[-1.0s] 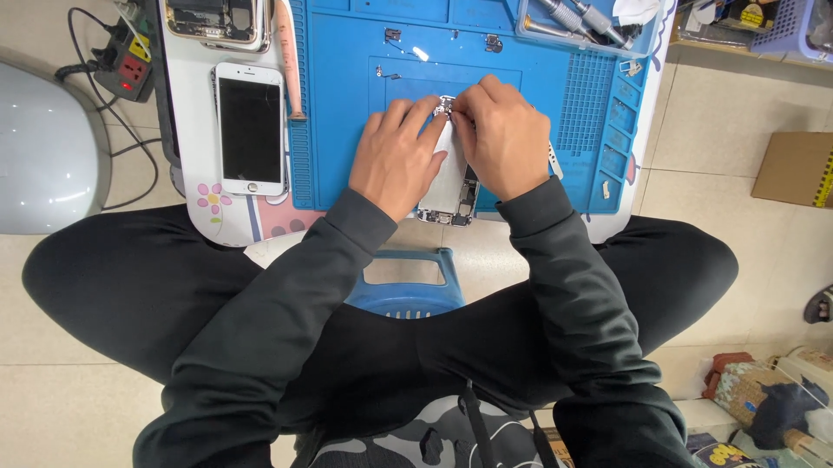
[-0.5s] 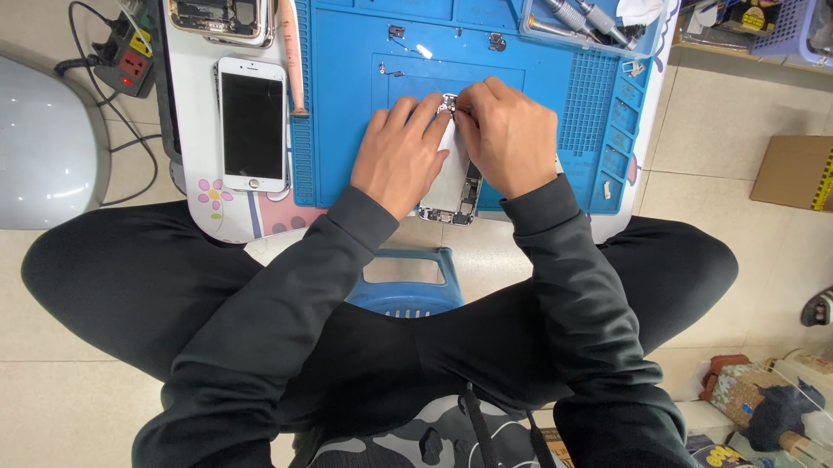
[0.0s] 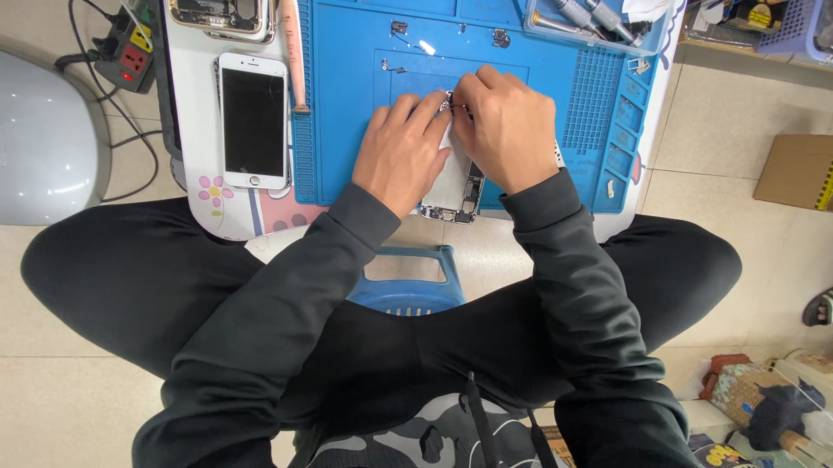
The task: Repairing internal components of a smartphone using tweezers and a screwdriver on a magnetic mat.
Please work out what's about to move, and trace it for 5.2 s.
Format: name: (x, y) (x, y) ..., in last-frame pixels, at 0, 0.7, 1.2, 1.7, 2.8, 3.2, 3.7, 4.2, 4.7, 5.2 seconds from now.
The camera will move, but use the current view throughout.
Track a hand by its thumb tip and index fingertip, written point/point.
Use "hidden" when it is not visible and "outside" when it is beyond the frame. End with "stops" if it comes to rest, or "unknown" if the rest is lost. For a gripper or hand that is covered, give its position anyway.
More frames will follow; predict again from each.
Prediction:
opened smartphone chassis: (453, 159) (453, 159) (453, 159) (459, 160) (468, 145) (472, 155) (456, 155) stops
silver precision screwdriver: (604, 16) (604, 16) (604, 16) (604, 16) (568, 137) (567, 133) (565, 106) (486, 120) stops
left hand: (446, 148)/(445, 112) (448, 148)/(447, 107) (456, 137)/(454, 108) (476, 174)/(479, 106) (505, 194)/(511, 147) (485, 127)/(497, 131) (448, 140)/(444, 121) (447, 139)/(444, 124) (447, 141)/(446, 123) (451, 135)/(450, 125)
right hand: (466, 97)/(469, 109) (476, 115)/(474, 108) (542, 139)/(560, 137) (602, 85)/(599, 90) (556, 137)/(562, 129) (546, 132)/(552, 130) (549, 107)/(549, 102) (471, 124)/(477, 113) (466, 126)/(470, 114) (457, 120)/(480, 101)

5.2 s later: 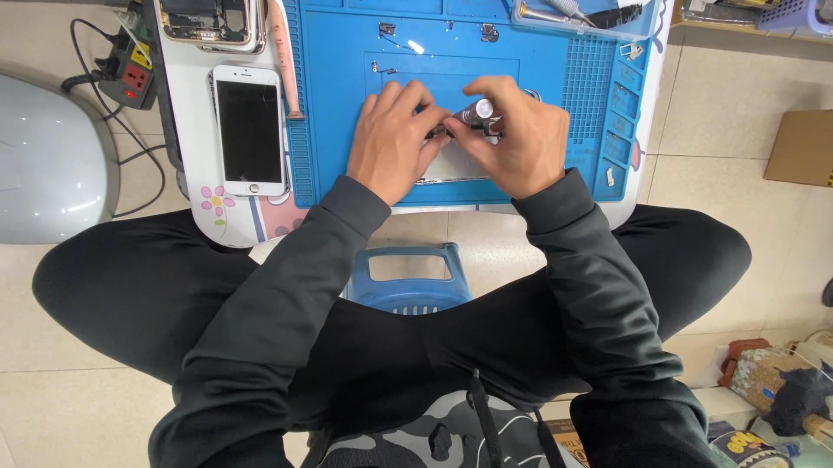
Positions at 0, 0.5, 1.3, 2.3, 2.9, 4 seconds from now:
silver precision screwdriver: (472, 114) hidden hidden hidden (464, 122) (587, 41)
right hand: (449, 116)/(470, 95) (444, 106)/(458, 104) (465, 99)/(455, 95) (468, 105)/(460, 102) (466, 119)/(461, 104) (561, 35)/(580, 31)

